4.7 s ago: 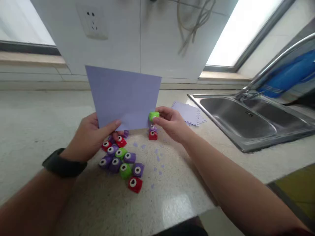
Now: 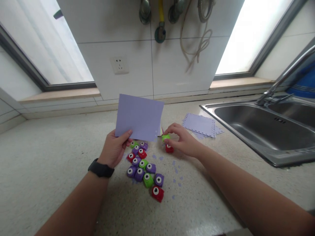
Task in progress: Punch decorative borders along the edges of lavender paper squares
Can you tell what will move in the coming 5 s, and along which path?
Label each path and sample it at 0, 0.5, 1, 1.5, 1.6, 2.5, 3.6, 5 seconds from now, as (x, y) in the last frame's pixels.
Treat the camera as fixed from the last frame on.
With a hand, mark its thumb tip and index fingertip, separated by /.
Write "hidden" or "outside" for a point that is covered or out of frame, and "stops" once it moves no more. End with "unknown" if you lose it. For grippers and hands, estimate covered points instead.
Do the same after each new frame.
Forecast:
lavender paper square: (139, 118) (144, 124) (151, 133) (154, 131) (156, 128) (137, 116) (139, 117) (137, 112)
green craft punch: (166, 138) (159, 152) stops
purple craft punch: (151, 168) (151, 168) (151, 168) (151, 168) (151, 168) (151, 168) (162, 135) (166, 129)
left hand: (134, 131)/(129, 131) (131, 128)/(130, 128) (134, 131)/(136, 128) (140, 136)/(142, 135) (143, 139)/(145, 139) (137, 131)/(135, 137) (140, 133)/(138, 137) (146, 134)/(143, 139)
right hand: (165, 140)/(164, 137) (157, 156)/(159, 152) (172, 126)/(166, 133) (167, 133)/(166, 134) (169, 130)/(167, 130) (161, 149)/(162, 150) (162, 138)/(163, 136) (167, 134)/(172, 131)

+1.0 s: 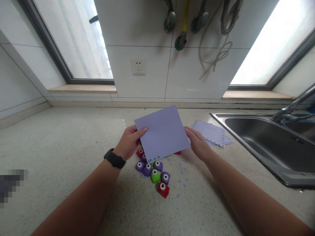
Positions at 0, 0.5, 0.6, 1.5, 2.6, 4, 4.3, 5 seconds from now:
lavender paper square: (162, 133) (165, 132) (168, 129) (151, 116) (153, 117) (152, 112) (152, 111) (150, 107)
purple craft punch: (158, 166) (158, 166) (158, 166) (158, 166) (172, 136) (178, 131) (178, 131) (177, 137)
left hand: (148, 129)/(149, 127) (153, 134)/(154, 134) (155, 137)/(156, 138) (149, 130)/(146, 135) (152, 131)/(149, 135) (158, 134)/(154, 138) (158, 134)/(155, 137) (157, 134)/(152, 136)
right hand: (183, 129)/(176, 136) (178, 135)/(176, 136) (180, 132)/(177, 132) (170, 150)/(171, 150) (173, 139)/(173, 137) (178, 135)/(183, 134) (177, 137)/(182, 134) (177, 145)/(180, 137)

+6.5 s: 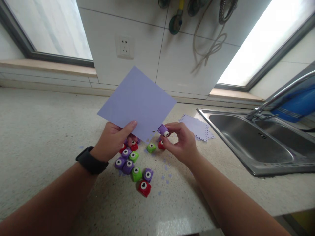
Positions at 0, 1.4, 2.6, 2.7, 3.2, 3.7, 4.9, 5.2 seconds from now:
lavender paper square: (137, 105) (135, 97) (136, 102) (135, 104) (134, 105) (132, 107) (134, 105) (134, 104)
left hand: (137, 123)/(134, 134) (136, 124)/(132, 134) (140, 126)/(135, 135) (140, 127)/(136, 135) (142, 130)/(138, 141) stops

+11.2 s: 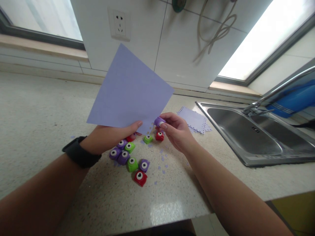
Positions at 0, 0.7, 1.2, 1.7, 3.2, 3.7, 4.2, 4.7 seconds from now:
lavender paper square: (129, 91) (130, 91) (131, 90) (130, 90) (133, 92) (131, 91) (131, 95) (130, 100)
right hand: (159, 125)/(159, 118) (159, 126)/(160, 118) (159, 126)/(160, 118) (159, 127)/(160, 118) (158, 126)/(160, 119) (159, 126)/(159, 118) (160, 123)/(159, 118) (164, 117)/(159, 117)

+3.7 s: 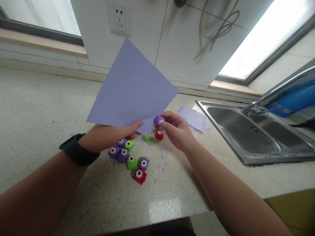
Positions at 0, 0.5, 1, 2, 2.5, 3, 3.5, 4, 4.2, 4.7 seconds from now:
lavender paper square: (131, 88) (131, 93) (130, 97) (133, 97) (132, 96) (131, 93) (129, 88) stops
right hand: (159, 124)/(159, 117) (161, 121)/(160, 116) (164, 115)/(159, 116) (160, 116)/(157, 118) (161, 117)/(157, 117) (161, 121)/(158, 117) stops

